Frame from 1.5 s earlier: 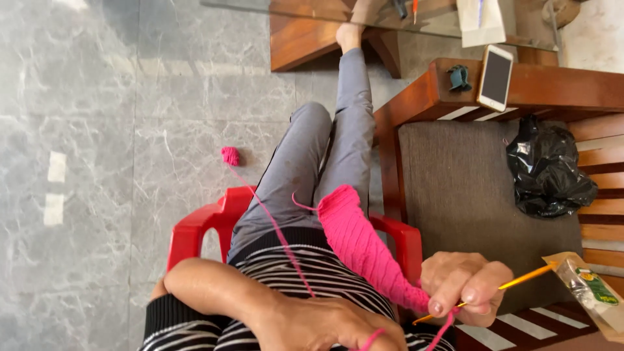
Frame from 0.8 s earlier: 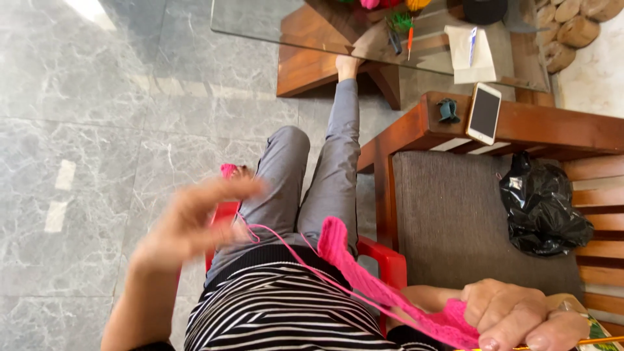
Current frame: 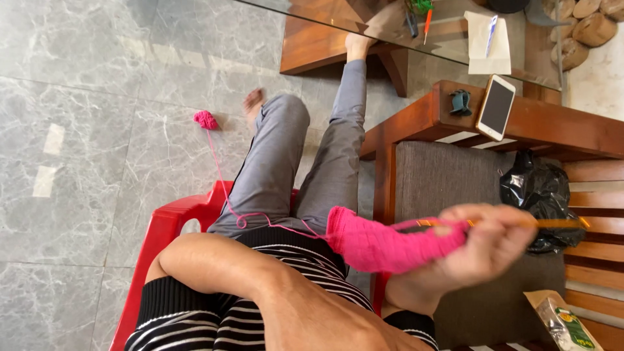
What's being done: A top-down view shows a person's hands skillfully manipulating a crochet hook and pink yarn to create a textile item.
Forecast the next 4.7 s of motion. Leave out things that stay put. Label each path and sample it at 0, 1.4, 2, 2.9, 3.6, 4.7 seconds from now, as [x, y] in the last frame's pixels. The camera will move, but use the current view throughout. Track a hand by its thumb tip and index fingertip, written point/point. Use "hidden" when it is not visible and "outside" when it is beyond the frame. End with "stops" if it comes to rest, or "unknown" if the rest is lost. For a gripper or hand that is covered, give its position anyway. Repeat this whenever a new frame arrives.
pink crocheted piece: [390, 248] [392, 190] [360, 184] [358, 179] [358, 198] [354, 207]
gold crochet hook: [507, 223] [519, 176] [476, 166] [446, 155] [460, 152] [401, 164]
left hand: [338, 343]/[437, 302] [292, 196]/[288, 181] [269, 202]/[296, 193] [313, 179]/[311, 175] [296, 211]/[294, 203] [359, 190]/[354, 197]
right hand: [494, 217]/[494, 214] [538, 181]/[539, 180] [459, 159]/[460, 162] [428, 150]/[425, 150] [451, 150]/[444, 150] [383, 165]/[381, 163]

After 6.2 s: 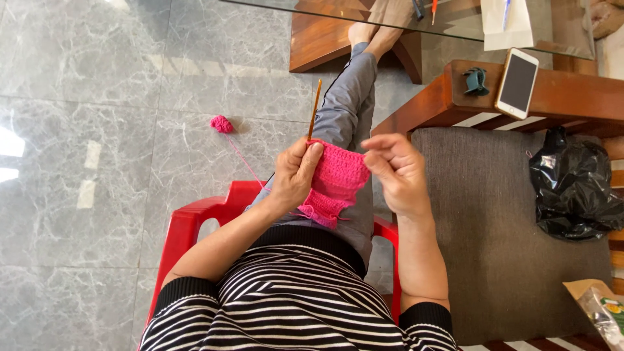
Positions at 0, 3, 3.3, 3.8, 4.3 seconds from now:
pink crocheted piece: [336, 180] [330, 194] [332, 199] [350, 221] [359, 207]
gold crochet hook: [314, 115] [318, 140] [330, 144] [389, 178] [416, 159]
left hand: [315, 144]/[321, 157] [316, 164]/[318, 175] [320, 169]/[324, 183] [360, 189]/[356, 200] [362, 188]/[357, 145]
right hand: [371, 155]/[369, 142] outside/[417, 308] [353, 206]/[393, 159] [351, 185]/[350, 174] [400, 159]/[393, 161]

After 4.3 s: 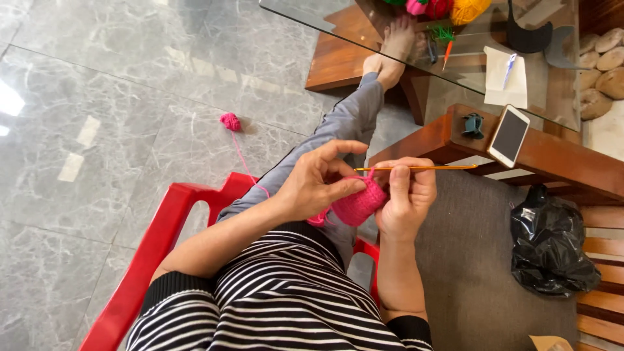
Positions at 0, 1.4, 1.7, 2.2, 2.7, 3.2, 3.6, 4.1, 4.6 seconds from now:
pink crocheted piece: [357, 203] [359, 196] [352, 192] [340, 197] [335, 197] [356, 214] [357, 214] [348, 207] [346, 226]
gold crochet hook: [416, 168] [395, 212] [392, 199] [413, 225] [402, 213] [410, 215] [413, 223] [390, 222] [433, 234]
left hand: [364, 185]/[365, 147] [363, 169]/[356, 111] [372, 177]/[338, 94] [351, 165]/[338, 192] [392, 183]/[379, 112] [382, 194]/[384, 121] [382, 203]/[383, 122] [380, 202]/[380, 134] [367, 198]/[389, 144]
right hand: [402, 164]/[395, 167] [379, 193]/[387, 186] [378, 181]/[389, 174] [399, 208]/[412, 201] [389, 194]/[400, 192] [392, 196]/[399, 190] [401, 207]/[405, 202] [381, 201]/[385, 206] [417, 226]/[417, 217]

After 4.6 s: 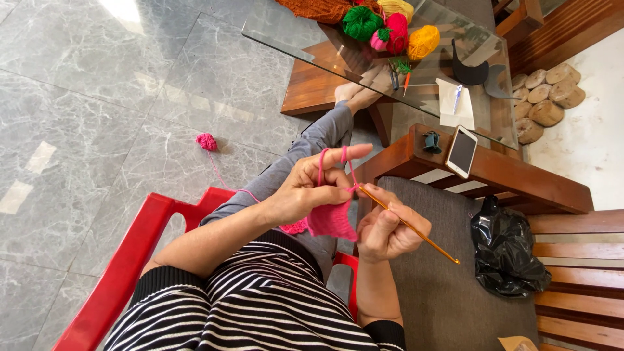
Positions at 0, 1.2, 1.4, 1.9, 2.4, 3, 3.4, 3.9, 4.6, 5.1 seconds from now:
pink crocheted piece: [330, 220] [344, 216] [344, 217] [332, 215] [333, 216] [337, 207] [334, 213] [332, 210] [325, 214] [333, 211]
gold crochet hook: [407, 223] [431, 215] [423, 217] [379, 186] [373, 190] [386, 188] [386, 187] [387, 188] [380, 189] [435, 212]
left hand: [348, 194]/[365, 146] [357, 196]/[365, 172] [360, 196]/[366, 178] [350, 181]/[362, 170] [350, 184]/[358, 180] [350, 181]/[355, 175] [350, 189]/[351, 186] [352, 183]/[355, 175] [346, 185]/[349, 173] [348, 175]/[350, 168]
right hand: [393, 216]/[392, 210] [418, 210]/[416, 205] [407, 211]/[406, 207] [356, 186]/[361, 173] [360, 182]/[360, 182] [366, 188]/[363, 184] [370, 183]/[365, 180] [363, 188]/[365, 175] [360, 191]/[354, 192] [436, 210]/[403, 195]

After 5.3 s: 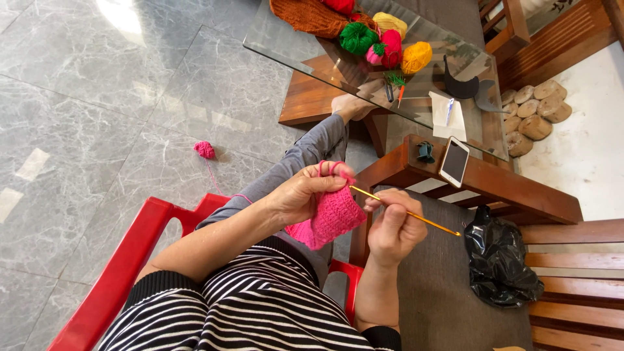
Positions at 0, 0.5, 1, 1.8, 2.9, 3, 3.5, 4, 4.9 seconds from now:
pink crocheted piece: [332, 216] [333, 217] [333, 219] [333, 217] [324, 217] [324, 218] [323, 222] [350, 216] [333, 217]
gold crochet hook: [405, 211] [404, 212] [401, 213] [381, 225] [366, 215] [366, 210] [379, 207] [395, 213] [392, 216]
left hand: [343, 181]/[348, 171] [343, 182]/[353, 176] [345, 182]/[352, 177] [341, 178]/[348, 171] [347, 188]/[343, 144] [349, 192]/[343, 139] [349, 202]/[339, 135] [365, 257]/[355, 155] [365, 205]/[352, 134]
right hand: [402, 209]/[382, 199] [398, 209]/[381, 199] [398, 214]/[379, 203] [373, 228]/[366, 206] [353, 210]/[356, 193] [351, 201]/[357, 190] [364, 195]/[365, 188] [382, 202]/[384, 192] [373, 201]/[374, 195]

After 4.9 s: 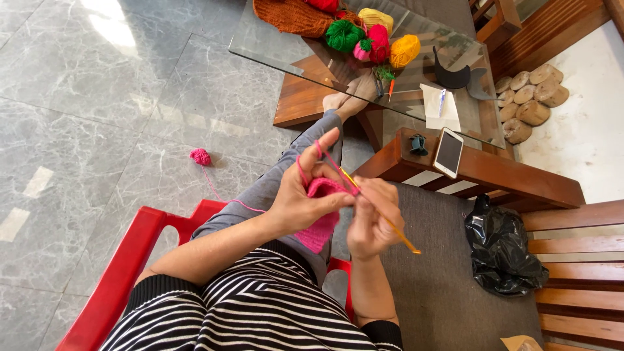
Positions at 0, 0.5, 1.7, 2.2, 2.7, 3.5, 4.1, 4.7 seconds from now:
pink crocheted piece: [321, 214] [316, 217] [299, 216] [298, 210] [305, 219] [308, 225] [306, 225] [298, 226]
gold crochet hook: [380, 211] [379, 209] [391, 190] [354, 221] [368, 226] [372, 210] [365, 205] [389, 206]
left hand: [353, 201]/[335, 131] [350, 198]/[322, 123] [332, 207]/[328, 122] [328, 179]/[315, 121] [333, 206]/[331, 138] [344, 211]/[341, 149] [338, 203]/[333, 136] [328, 211]/[351, 165]
right hand: [360, 196]/[361, 191] [361, 201]/[360, 191] [382, 192]/[373, 192] [335, 205]/[334, 195] [354, 215]/[351, 207] [357, 202]/[356, 199] [355, 203]/[352, 195] [381, 208]/[376, 206]

